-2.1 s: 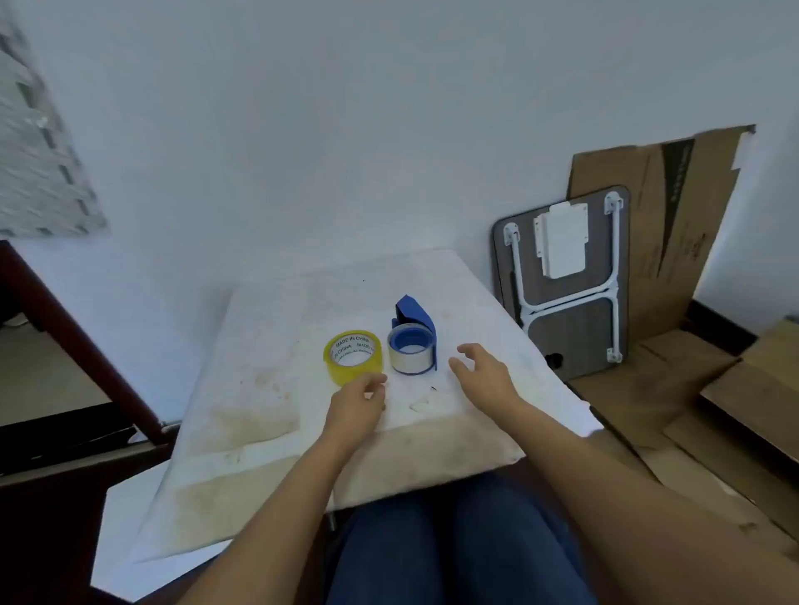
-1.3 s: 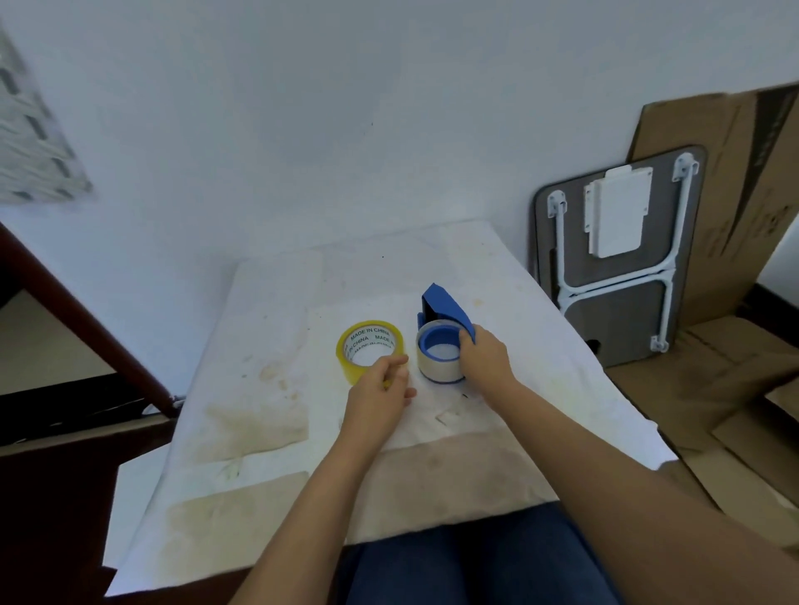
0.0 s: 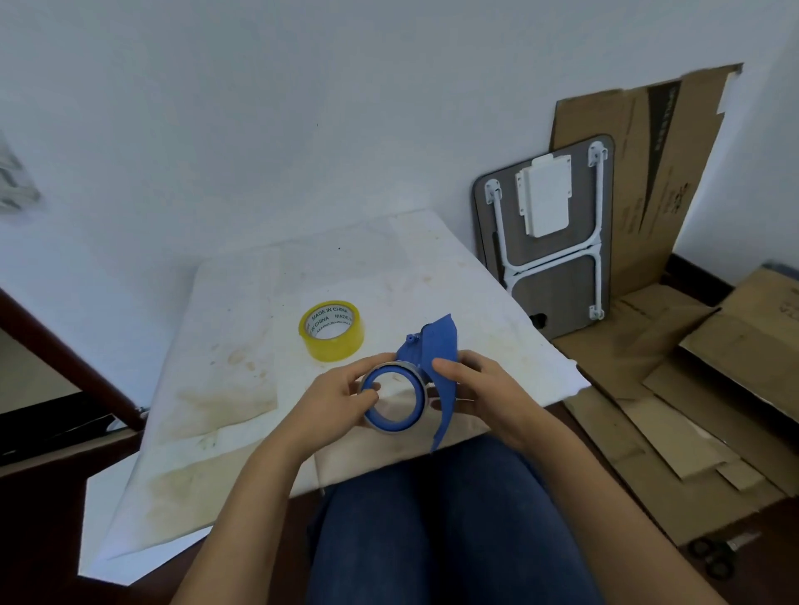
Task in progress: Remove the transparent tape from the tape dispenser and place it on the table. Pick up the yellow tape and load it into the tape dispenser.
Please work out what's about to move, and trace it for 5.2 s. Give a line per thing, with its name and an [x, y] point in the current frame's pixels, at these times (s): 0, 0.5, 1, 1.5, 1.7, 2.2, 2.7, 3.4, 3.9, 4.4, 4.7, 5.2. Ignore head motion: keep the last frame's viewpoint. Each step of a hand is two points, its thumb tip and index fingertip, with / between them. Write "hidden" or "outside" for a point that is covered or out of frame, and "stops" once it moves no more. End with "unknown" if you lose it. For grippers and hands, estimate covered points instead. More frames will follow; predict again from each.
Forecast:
blue tape dispenser: [424, 367] [436, 353] [441, 354] [446, 353] [464, 333] [475, 305] [460, 307] [442, 343] [441, 364] [419, 371] [417, 373] [410, 374]
transparent tape roll: [393, 395] [397, 361] [400, 361] [397, 361] [382, 332] [390, 283] [385, 291] stops
yellow tape roll: [331, 329] [331, 329] [331, 329] [331, 329] [331, 329] [331, 329] [331, 329] [329, 336] [343, 389] [339, 400] [360, 399] [365, 399]
left hand: [371, 390]/[398, 353] [387, 367]/[363, 313] [417, 387]/[371, 322] [418, 388]/[381, 332] [399, 349]/[364, 319] [403, 290]/[369, 260] [377, 284]/[355, 257] [307, 340]/[307, 355] [320, 369]/[321, 355] [314, 373]/[312, 362] [334, 370]/[335, 367] [340, 369]/[338, 377]
right hand: [433, 362]/[429, 358] [440, 349]/[446, 338] [440, 354]/[451, 339] [438, 352]/[458, 334] [463, 321]/[487, 316] [473, 295]/[497, 298] [459, 296]/[480, 300] [444, 331]/[466, 329] [439, 354]/[463, 344] [421, 366]/[437, 348] [415, 371]/[428, 351] [417, 372]/[414, 358]

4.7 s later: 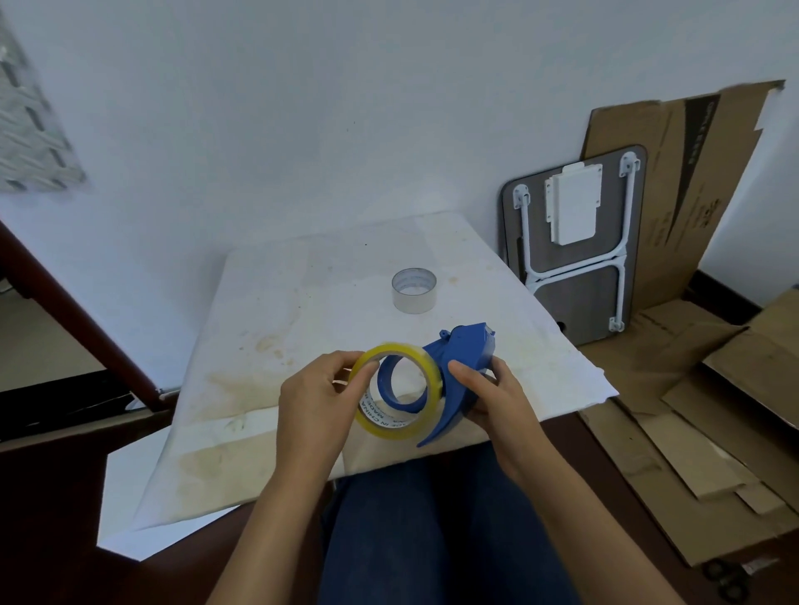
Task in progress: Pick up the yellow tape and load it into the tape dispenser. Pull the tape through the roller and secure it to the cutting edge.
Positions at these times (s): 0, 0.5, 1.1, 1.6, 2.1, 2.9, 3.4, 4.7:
blue tape dispenser: [452, 369] [446, 370] [455, 371] [463, 366] [422, 341] [439, 343] [449, 357] [436, 387]
yellow tape roll: [395, 390] [399, 391] [417, 404] [438, 410] [411, 383] [422, 388] [430, 399] [431, 437]
left hand: [370, 360]/[370, 358] [375, 360]/[372, 368] [402, 370]/[386, 373] [424, 390]/[434, 398] [439, 386]/[420, 375] [434, 395]/[430, 376] [438, 406]/[439, 383] [446, 398]/[447, 358]
right hand: [448, 368]/[459, 350] [453, 368]/[446, 354] [467, 362]/[452, 344] [486, 353]/[463, 337] [422, 377]/[430, 348] [461, 335]/[466, 339] [473, 325]/[482, 332] [446, 330]/[448, 354]

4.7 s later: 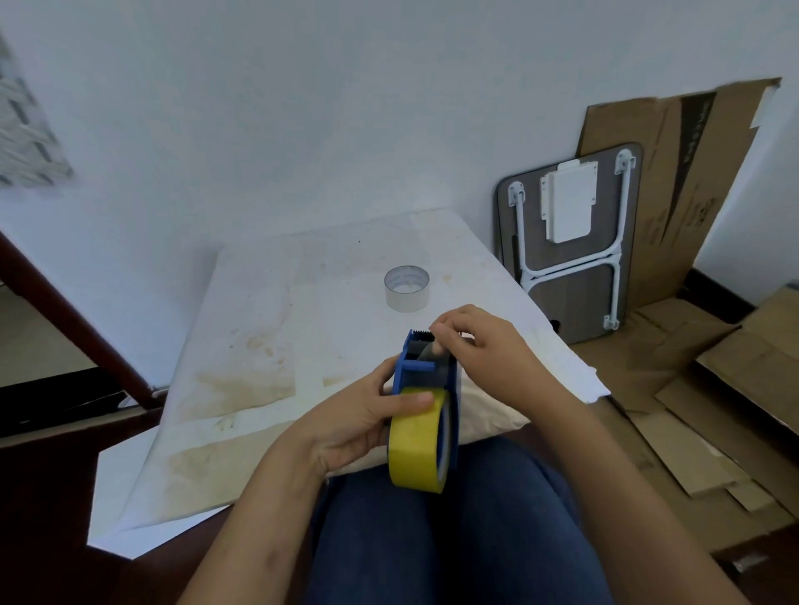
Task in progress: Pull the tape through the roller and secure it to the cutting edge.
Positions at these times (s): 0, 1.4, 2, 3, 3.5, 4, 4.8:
blue tape dispenser: [426, 387] [439, 385] [443, 405] [431, 402] [427, 397] [427, 393] [416, 349]
yellow tape roll: [419, 438] [437, 438] [441, 459] [414, 458] [409, 452] [407, 447] [433, 404]
left hand: [435, 398]/[437, 358] [431, 393]/[431, 350] [442, 430]/[446, 370] [424, 431]/[432, 363] [421, 428]/[430, 358] [419, 427]/[431, 350] [424, 374]/[424, 329]
right hand: [435, 330]/[437, 354] [440, 315]/[445, 325] [443, 314]/[448, 324] [465, 353]/[447, 348] [456, 352]/[442, 340] [455, 339]/[447, 341] [439, 391]/[426, 350]

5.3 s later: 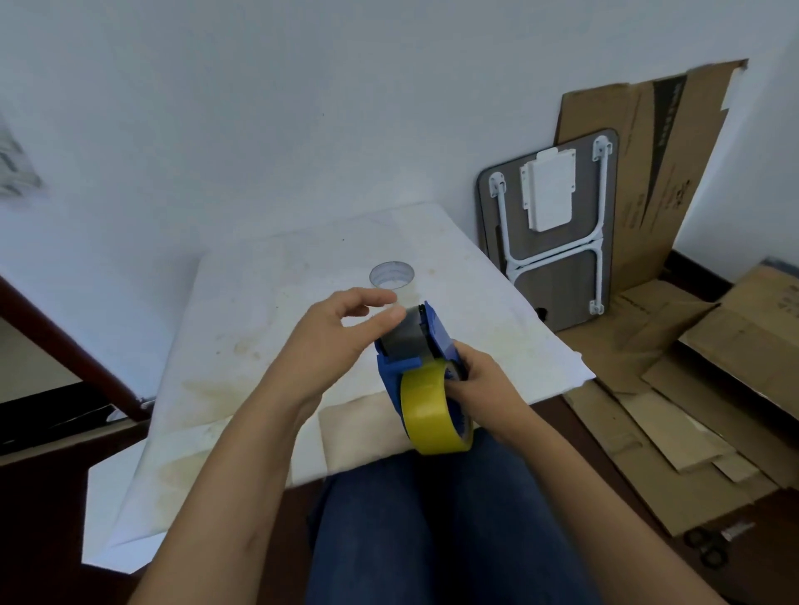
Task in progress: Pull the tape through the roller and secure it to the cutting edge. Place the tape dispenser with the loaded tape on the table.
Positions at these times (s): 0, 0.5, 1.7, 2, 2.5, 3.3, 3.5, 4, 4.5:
blue tape dispenser: [416, 361] [404, 356] [394, 348] [396, 349] [396, 360] [382, 347] [373, 336] [320, 305] [323, 283]
yellow tape roll: [436, 407] [432, 405] [437, 392] [439, 398] [406, 406] hidden hidden hidden [366, 270]
left hand: [401, 306]/[402, 299] [379, 299]/[383, 297] [351, 273]/[354, 271] [367, 278]/[367, 279] [345, 282]/[361, 295] [311, 325]/[324, 317] [309, 314]/[314, 311] [275, 304]/[281, 294] [280, 302]/[282, 288]
right hand: [432, 377]/[425, 359] [422, 385]/[424, 373] [416, 379]/[392, 354] [436, 349]/[396, 368] [415, 345]/[395, 341] [391, 340]/[385, 317] [384, 336]/[382, 304] [326, 310]/[331, 292] [344, 296]/[322, 289]

